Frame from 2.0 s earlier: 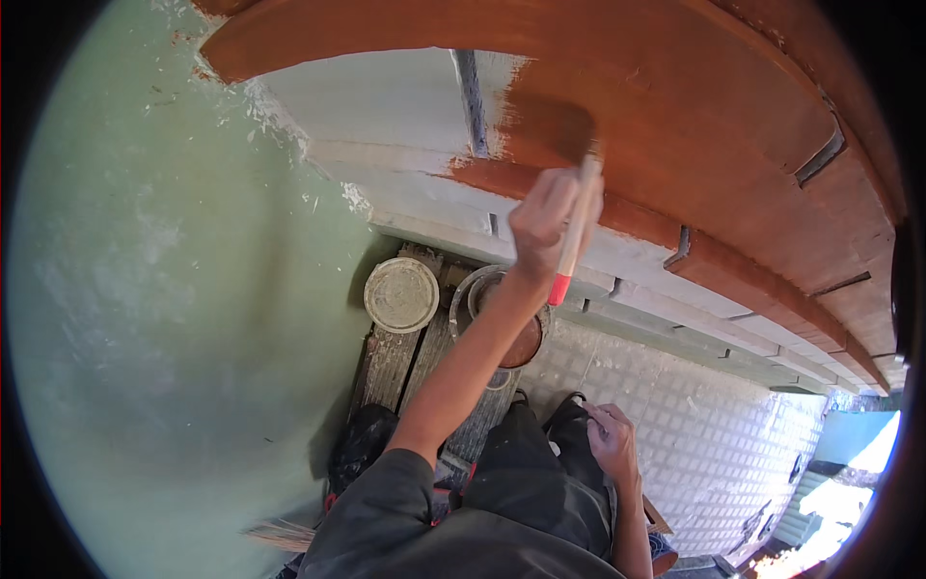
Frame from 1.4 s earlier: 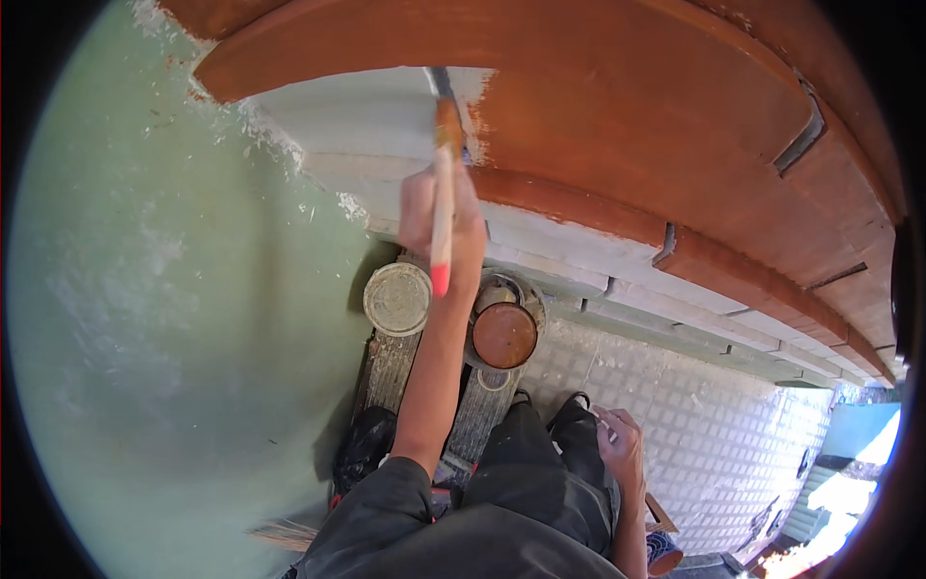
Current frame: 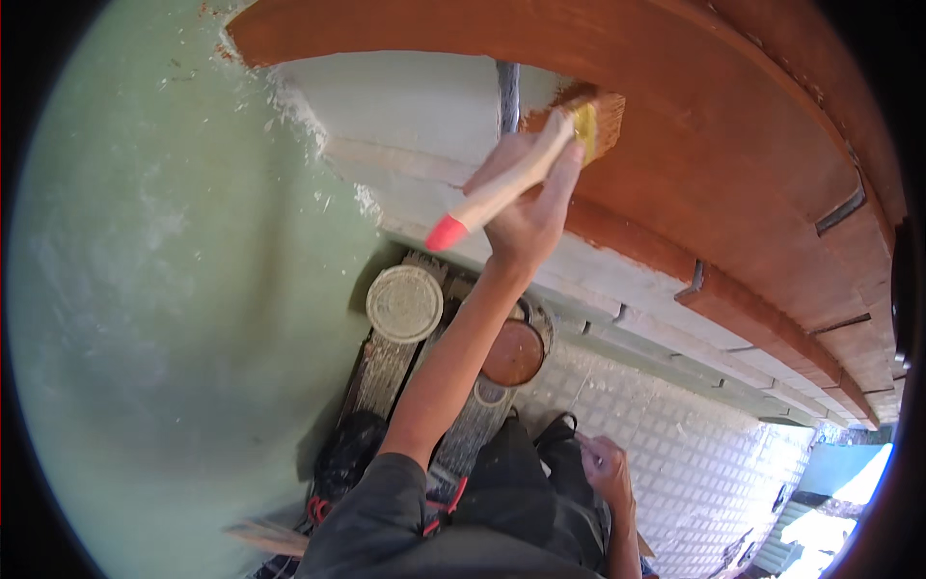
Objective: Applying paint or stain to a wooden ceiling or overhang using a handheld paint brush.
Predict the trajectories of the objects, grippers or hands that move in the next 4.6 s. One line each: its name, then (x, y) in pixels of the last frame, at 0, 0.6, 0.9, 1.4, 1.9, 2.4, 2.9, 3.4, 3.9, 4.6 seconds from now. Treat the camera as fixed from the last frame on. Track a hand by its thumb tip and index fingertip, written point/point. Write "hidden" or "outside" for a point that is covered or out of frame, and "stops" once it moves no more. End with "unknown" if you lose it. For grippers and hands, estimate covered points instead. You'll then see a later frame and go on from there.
wooden paint brush with red tip: (535, 164) (519, 130) (460, 149) (596, 168) (607, 158) (697, 216) (463, 130) (711, 255) (495, 155) (483, 140)
left hand: (570, 151)/(558, 147) (558, 111)/(551, 116) (457, 130)/(440, 134) (620, 115)/(576, 143) (634, 128)/(598, 132) (722, 168)/(689, 176) (481, 80)/(442, 103) (741, 203)/(717, 208) (541, 137)/(487, 103) (515, 120)/(503, 129)
right hand: (586, 451)/(578, 437) (554, 456)/(546, 443) (562, 467)/(555, 455) (591, 485)/(581, 474) (593, 484)/(584, 473) (599, 484)/(588, 471) (591, 482)/(580, 470) (587, 481)/(578, 474) (584, 475)/(573, 467) (579, 473)/(569, 464)

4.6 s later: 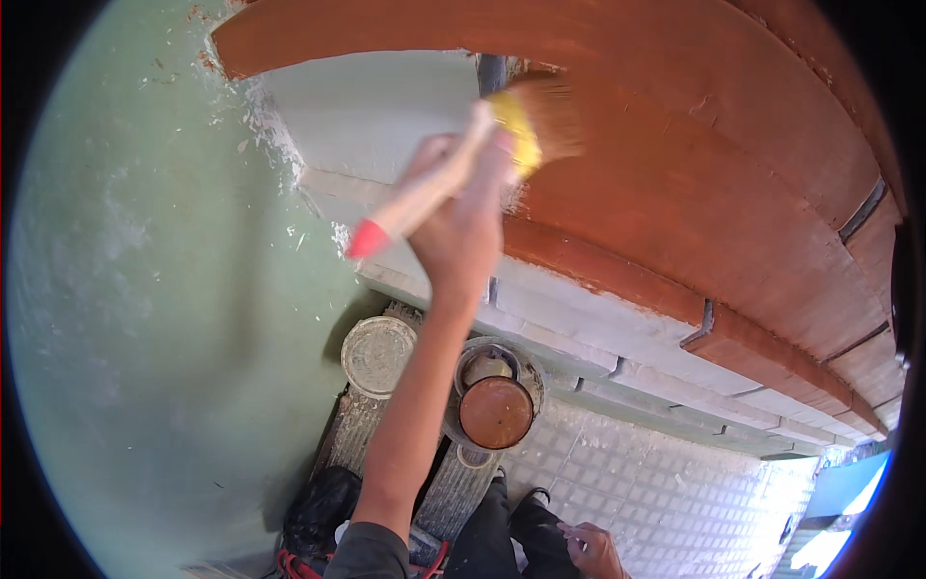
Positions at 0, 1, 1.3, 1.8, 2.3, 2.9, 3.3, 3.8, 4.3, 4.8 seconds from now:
wooden paint brush with red tip: (463, 162) (626, 218) (487, 187) (484, 203) (484, 233) (491, 236) (455, 203) (563, 254) (524, 235) (501, 252)
left hand: (500, 138)/(487, 150) (615, 185)/(611, 179) (515, 169)/(504, 160) (503, 178)/(490, 193) (503, 216)/(488, 227) (513, 209)/(497, 230) (466, 172)/(461, 183) (594, 226)/(576, 219) (548, 200)/(536, 203) (528, 211)/(505, 222)

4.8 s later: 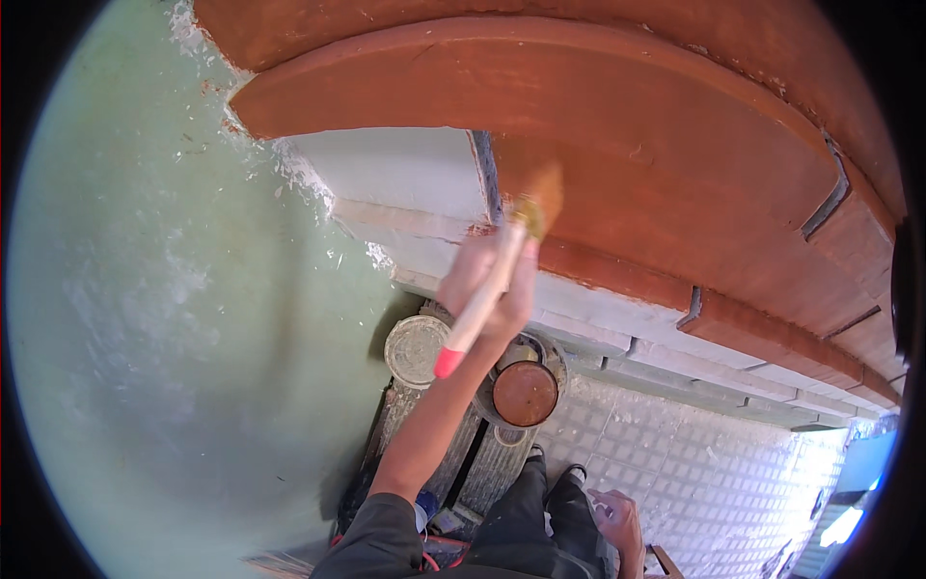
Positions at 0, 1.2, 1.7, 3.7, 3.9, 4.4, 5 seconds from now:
wooden paint brush with red tip: (502, 268) (501, 267) (524, 275) (512, 270) (529, 283) (553, 286) (490, 267)
left hand: (520, 233)/(503, 243) (515, 243)/(505, 250) (529, 246)/(525, 245) (525, 264)/(510, 253) (538, 271)/(520, 251) (563, 276)/(554, 259) (497, 261)/(488, 242)
right hand: (601, 506)/(590, 495) (598, 508)/(587, 494) (602, 508)/(591, 495) (619, 489)/(603, 474) (621, 488)/(604, 475) (618, 488)/(601, 473) (610, 490)/(593, 476)

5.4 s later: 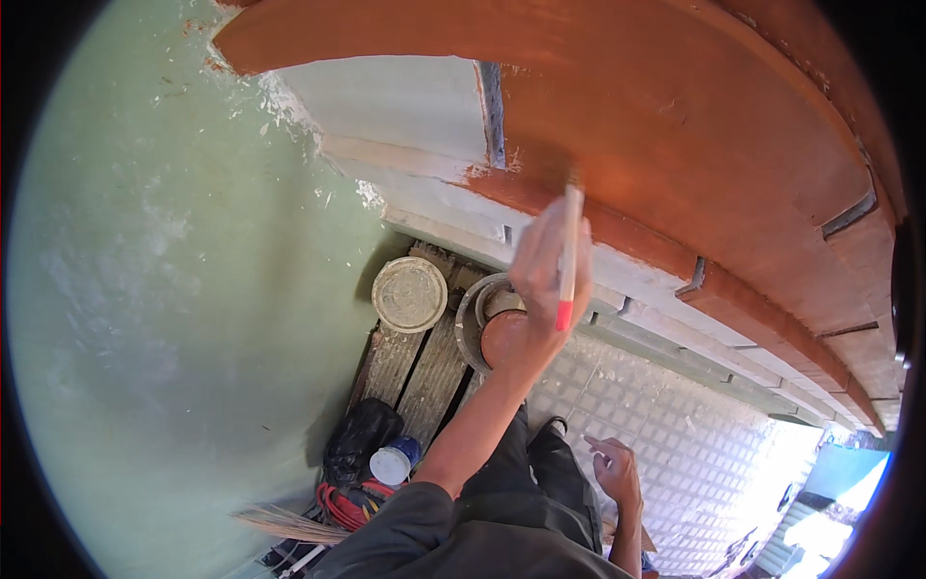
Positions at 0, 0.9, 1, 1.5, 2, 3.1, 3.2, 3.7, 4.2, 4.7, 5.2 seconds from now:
wooden paint brush with red tip: (572, 243) (578, 234) (564, 235) (490, 214) (572, 242) (570, 239) (535, 232) (536, 222) (579, 179) (551, 173) (492, 151)
left hand: (587, 228)/(580, 207) (580, 219)/(573, 196) (571, 228)/(566, 204) (505, 207)/(493, 185) (576, 247)/(565, 221) (397, 179)/(386, 147) (408, 185)/(390, 148) stops
right hand: (601, 457)/(587, 440) (588, 442)/(580, 426) (579, 395)/(573, 375) (560, 301)/(544, 278) (561, 299)/(555, 273) (558, 235)/(582, 206) (528, 224)/(540, 196) (533, 218)/(562, 193) (568, 146)/(626, 140) (536, 141)/(551, 143) (504, 132)/(502, 122)

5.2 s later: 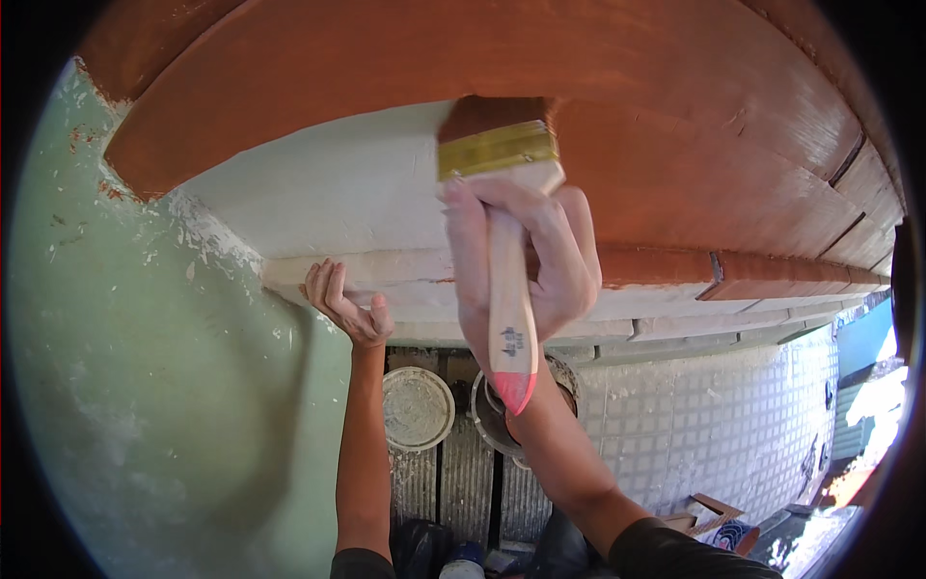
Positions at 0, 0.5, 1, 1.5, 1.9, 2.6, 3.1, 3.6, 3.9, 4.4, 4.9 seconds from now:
wooden paint brush with red tip: (505, 232) (555, 234) (615, 231) (612, 240) (590, 239) (701, 248) (682, 274) (559, 237) (650, 227) (548, 247) (720, 276)
right hand: (509, 202)/(510, 190) (504, 224)/(515, 210) (567, 217)/(571, 200) (575, 212)/(578, 203) (552, 224)/(558, 212) (671, 241)/(689, 193) (610, 264)/(636, 230) (521, 226)/(540, 178) (612, 201)/(637, 173) (509, 203)/(560, 147) (672, 239)/(692, 229)

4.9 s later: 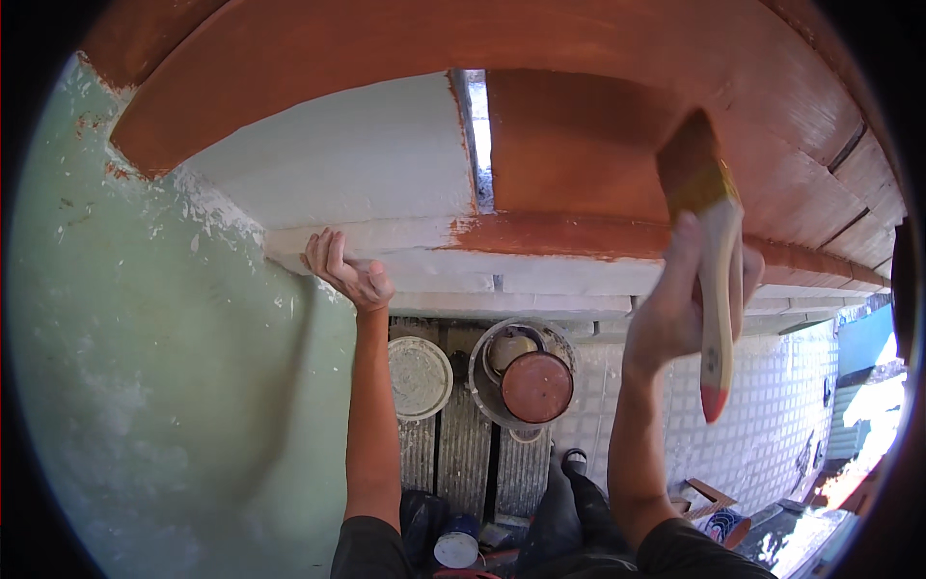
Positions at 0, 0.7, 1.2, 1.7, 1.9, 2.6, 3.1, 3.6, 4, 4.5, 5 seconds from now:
wooden paint brush with red tip: (715, 253) (509, 275) (556, 272) (649, 266) (605, 312) (521, 281) (560, 297) (562, 288) (576, 278) (558, 276) (575, 294)
right hand: (667, 214)/(687, 205) (521, 255)/(535, 235) (531, 252)/(551, 223) (621, 240)/(664, 210) (578, 283)/(603, 263) (511, 264)/(504, 261) (541, 276)/(540, 267) (550, 266)/(554, 257) (546, 266)/(548, 257) (537, 259)/(539, 249) (571, 262)/(575, 256)

